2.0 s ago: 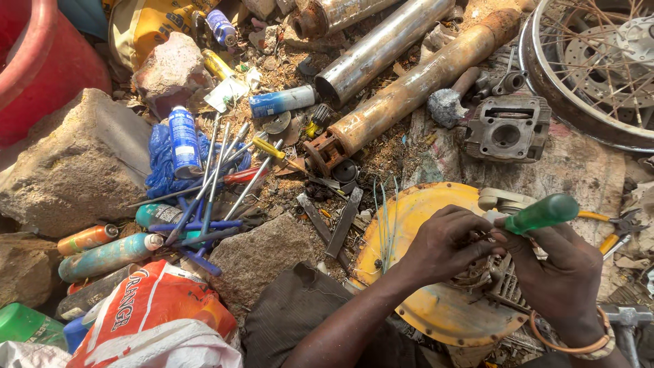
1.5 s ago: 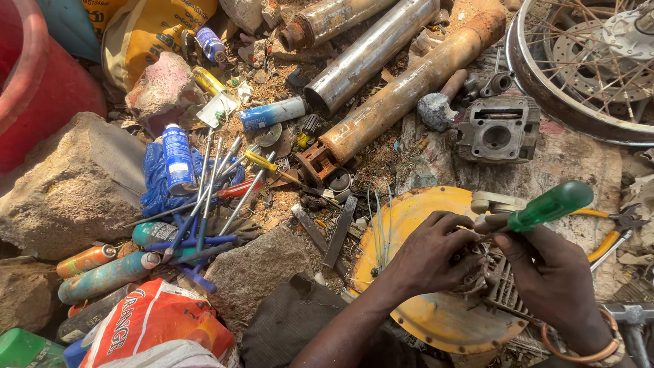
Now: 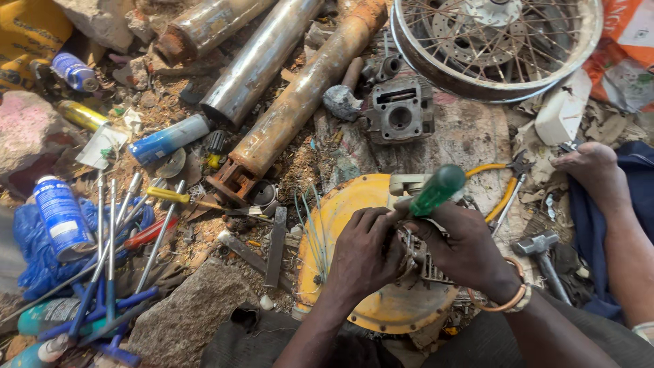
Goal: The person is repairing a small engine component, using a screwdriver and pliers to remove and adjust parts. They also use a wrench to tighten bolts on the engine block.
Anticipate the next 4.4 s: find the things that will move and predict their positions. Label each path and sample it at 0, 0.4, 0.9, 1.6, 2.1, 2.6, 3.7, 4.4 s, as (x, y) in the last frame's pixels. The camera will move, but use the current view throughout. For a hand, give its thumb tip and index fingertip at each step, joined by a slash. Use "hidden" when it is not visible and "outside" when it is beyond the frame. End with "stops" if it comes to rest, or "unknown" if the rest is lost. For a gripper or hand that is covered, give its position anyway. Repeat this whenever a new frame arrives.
green-handled screwdriver: (423, 203) (428, 214) (554, 249) (540, 208) (537, 212) (536, 215) (549, 204) (597, 213)
left hand: (397, 241)/(393, 217) (391, 238)/(388, 221) (394, 232)/(387, 225) (395, 232)/(391, 221) (396, 235)/(393, 220) (398, 234)/(393, 222) (402, 226)/(393, 222) outside
right hand: (410, 227)/(402, 205) (408, 229)/(404, 218) (512, 254)/(510, 245) (502, 225)/(503, 212) (502, 227)/(503, 214) (500, 230)/(501, 218) (509, 216)/(510, 210) (545, 218)/(552, 215)

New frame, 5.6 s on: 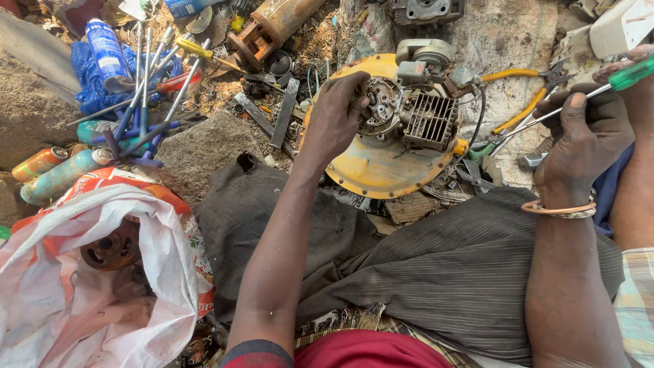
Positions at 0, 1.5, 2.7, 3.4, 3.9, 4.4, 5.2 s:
green-handled screwdriver: (610, 86) (509, 122) hidden (561, 147) (546, 143) (522, 148) (498, 165)
round perforated metal plate: (379, 104) (447, 152) (510, 81) stops
left hand: (367, 99)/(365, 73) (399, 142)/(410, 114) (368, 144)/(347, 76) (358, 148)/(343, 86) (293, 86)/(277, 73) (310, 88)/(303, 79) (304, 86)/(298, 79)
right hand: (575, 97)/(568, 100) (452, 158)/(474, 132) (595, 111)/(574, 104) (581, 137)/(561, 123) (563, 168)/(556, 155) (536, 169)/(539, 157) (499, 169)/(516, 145)

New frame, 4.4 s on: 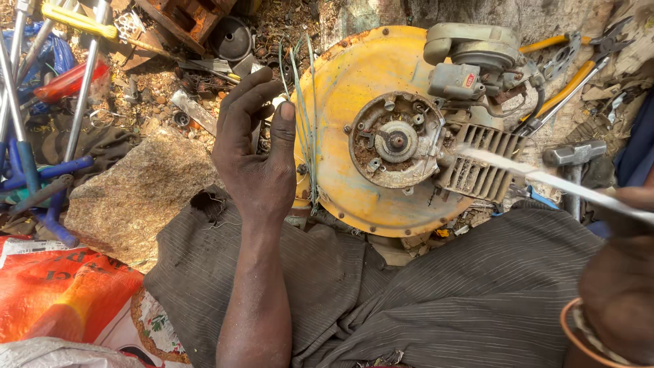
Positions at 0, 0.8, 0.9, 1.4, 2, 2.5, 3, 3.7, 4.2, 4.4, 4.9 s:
green-handled screwdriver: (603, 200) (567, 221) (565, 221) (549, 235) (634, 169) (596, 100) (526, 128) (481, 259) (466, 234) (474, 251) (473, 250)
left hand: (291, 108)/(278, 91) (283, 109)/(271, 93) (283, 111)/(272, 94) (254, 107)/(241, 90) (241, 106)/(230, 91) (255, 95)/(241, 79) (267, 91)/(258, 77) (260, 94)/(253, 82) (261, 91)/(253, 81) (259, 91)/(248, 77) (262, 90)/(253, 75)
right hand: (624, 237)/(630, 220) (564, 224)/(601, 201) (559, 227)/(590, 203) (547, 241)/(588, 224) (599, 181)/(641, 154) (599, 104)/(611, 87) (541, 134)/(562, 120) (501, 296)/(494, 257) (454, 263)/(469, 214) (479, 291)/(518, 264) (549, 312)/(524, 272)

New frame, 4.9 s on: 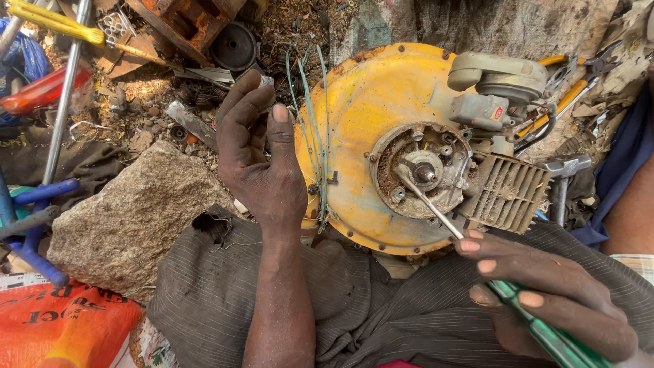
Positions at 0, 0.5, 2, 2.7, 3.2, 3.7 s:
green-handled screwdriver: (488, 274) (599, 283) (542, 122) (542, 122) (542, 122) hidden
left hand: (279, 112)/(267, 94) (279, 105)/(269, 90) (248, 90)/(251, 94) (344, 184)/(338, 159) outside outside/(623, 287)
right hand: (566, 339)/(544, 303) (615, 302)/(596, 282) outside outside outside outside

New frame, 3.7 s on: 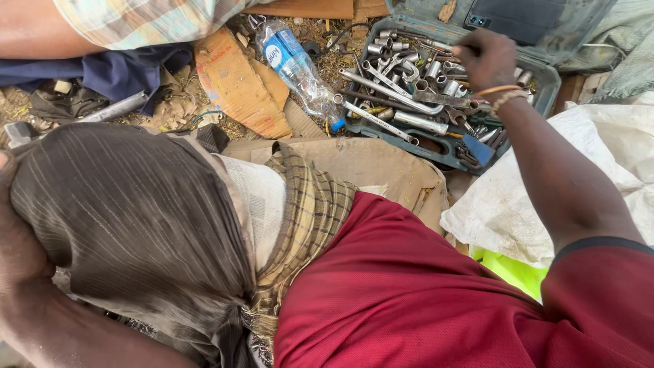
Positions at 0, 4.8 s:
right hand: (455, 49)/(460, 45) (441, 49)/(438, 40)

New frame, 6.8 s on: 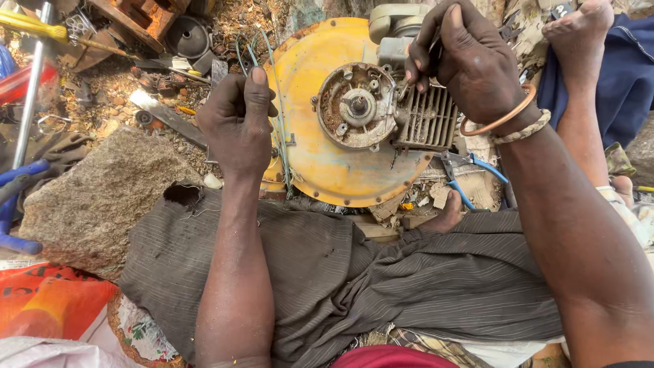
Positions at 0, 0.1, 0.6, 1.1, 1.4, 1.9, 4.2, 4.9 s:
small steel wrench: (434, 46) (428, 49) hidden hidden hidden hidden hidden outside
left hand: (258, 75)/(265, 100) (257, 76)/(265, 102) (255, 74)/(264, 100) (196, 59)/(204, 91) (218, 75)/(226, 97) (275, 91)/(278, 108) (569, 225)/(535, 208) (563, 344)/(564, 322)
right hand: (457, 10)/(431, 39) (448, 10)/(427, 46) (424, 27)/(415, 52) (524, 301)/(543, 272) (514, 338)/(513, 310) (555, 340)/(572, 339) outside (621, 348)/(619, 344)

